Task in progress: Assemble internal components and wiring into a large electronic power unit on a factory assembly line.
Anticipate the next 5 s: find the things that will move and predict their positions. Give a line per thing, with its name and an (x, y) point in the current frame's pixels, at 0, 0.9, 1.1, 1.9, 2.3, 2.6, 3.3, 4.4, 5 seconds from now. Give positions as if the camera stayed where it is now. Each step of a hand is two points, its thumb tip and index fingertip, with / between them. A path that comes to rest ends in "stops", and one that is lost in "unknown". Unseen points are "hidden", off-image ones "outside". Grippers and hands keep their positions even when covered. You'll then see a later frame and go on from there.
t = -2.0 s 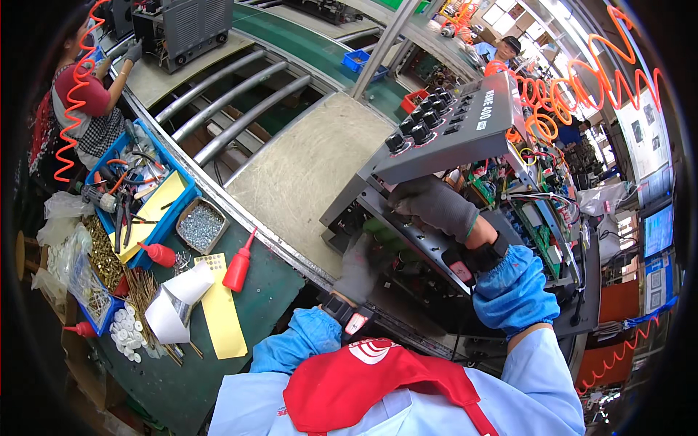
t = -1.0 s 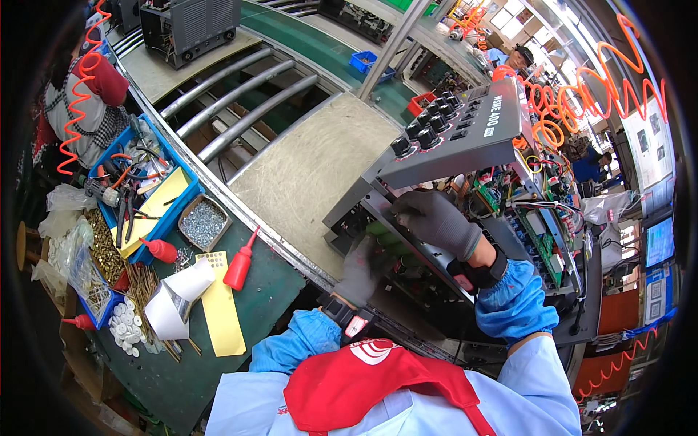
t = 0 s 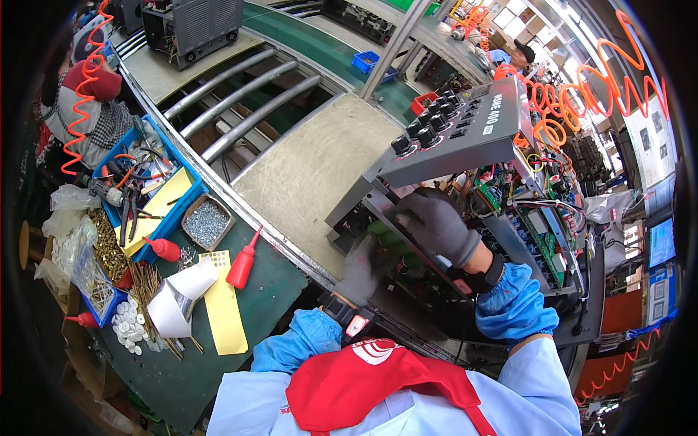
left hand: (381, 249)/(378, 234) (369, 235)/(374, 230) stops
right hand: (402, 219)/(402, 210) (400, 218)/(399, 203) (397, 214)/(403, 206) (394, 213)/(405, 209) (410, 220)/(402, 198) (417, 220)/(409, 191) (422, 218)/(410, 191) (419, 216)/(406, 194) (419, 217)/(404, 198)

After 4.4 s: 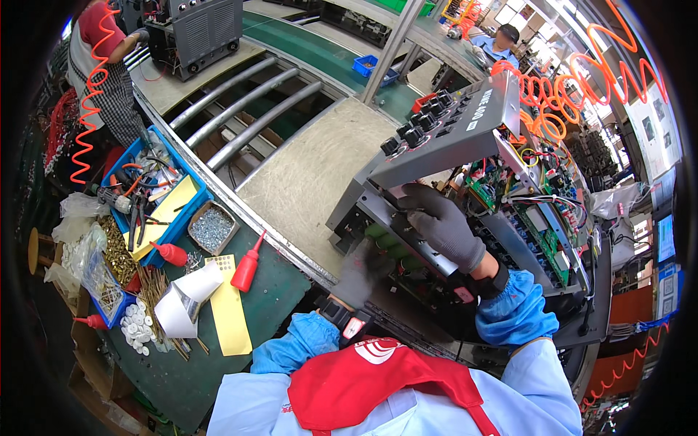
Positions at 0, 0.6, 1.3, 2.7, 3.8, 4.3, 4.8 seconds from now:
left hand: (366, 238)/(374, 235) (365, 239)/(373, 236) (366, 240)/(373, 236) (360, 242)/(373, 244) (300, 328)/(301, 323) (316, 348)/(316, 343) (352, 348)/(350, 344)
right hand: (415, 217)/(402, 195) (415, 218)/(400, 200) (414, 215)/(401, 203) (457, 283)/(458, 270) (451, 291)/(455, 285) (497, 378)/(504, 365) (561, 395)/(571, 381)

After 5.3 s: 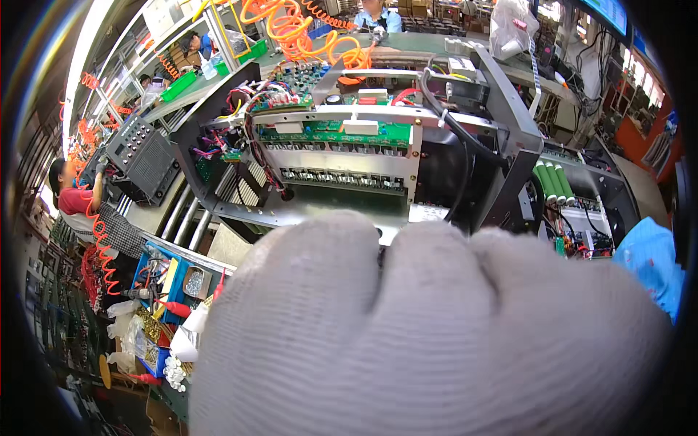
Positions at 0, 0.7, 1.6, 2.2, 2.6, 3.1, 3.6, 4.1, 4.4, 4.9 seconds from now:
red plastic stool: hidden hidden hidden outside outside (349, 410) hidden hidden hidden hidden
black wire lead: hidden hidden hidden hidden hidden hidden hidden hidden (323, 243) (321, 270)
left hand: (347, 337)/(345, 334) (347, 338)/(344, 330) (339, 367)/(339, 365) outside outside (325, 383)/(325, 382) (296, 328)/(298, 324) (256, 222)/(252, 215) (258, 228)/(254, 222) (313, 298)/(322, 294)
right hand: (401, 293)/(399, 247) (427, 302)/(430, 259) (344, 270)/(339, 242) (312, 241)/(304, 230) (339, 183)/(340, 168) (345, 226)/(347, 218) (325, 275)/(336, 264) (317, 258)/(329, 254) (328, 261)/(332, 260) (326, 294)/(328, 295)

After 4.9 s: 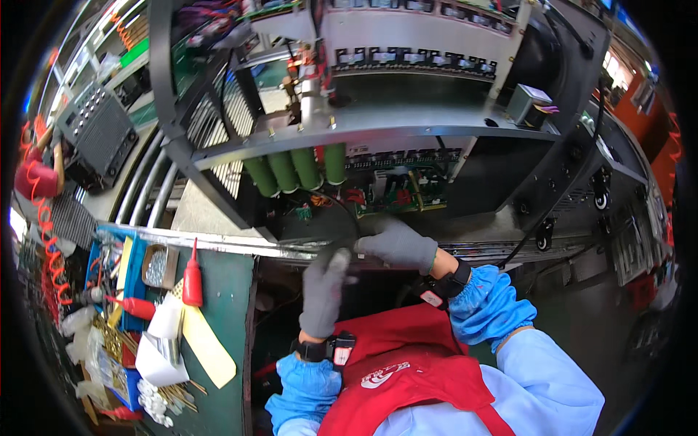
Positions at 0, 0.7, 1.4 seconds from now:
black wire lead: (347, 211) (353, 211) (372, 190)
left hand: (343, 252)/(349, 247) (351, 253)/(338, 235) (366, 215)/(364, 199)
right hand: (359, 244)/(357, 247) (345, 226)/(340, 227) (370, 173)/(376, 173)

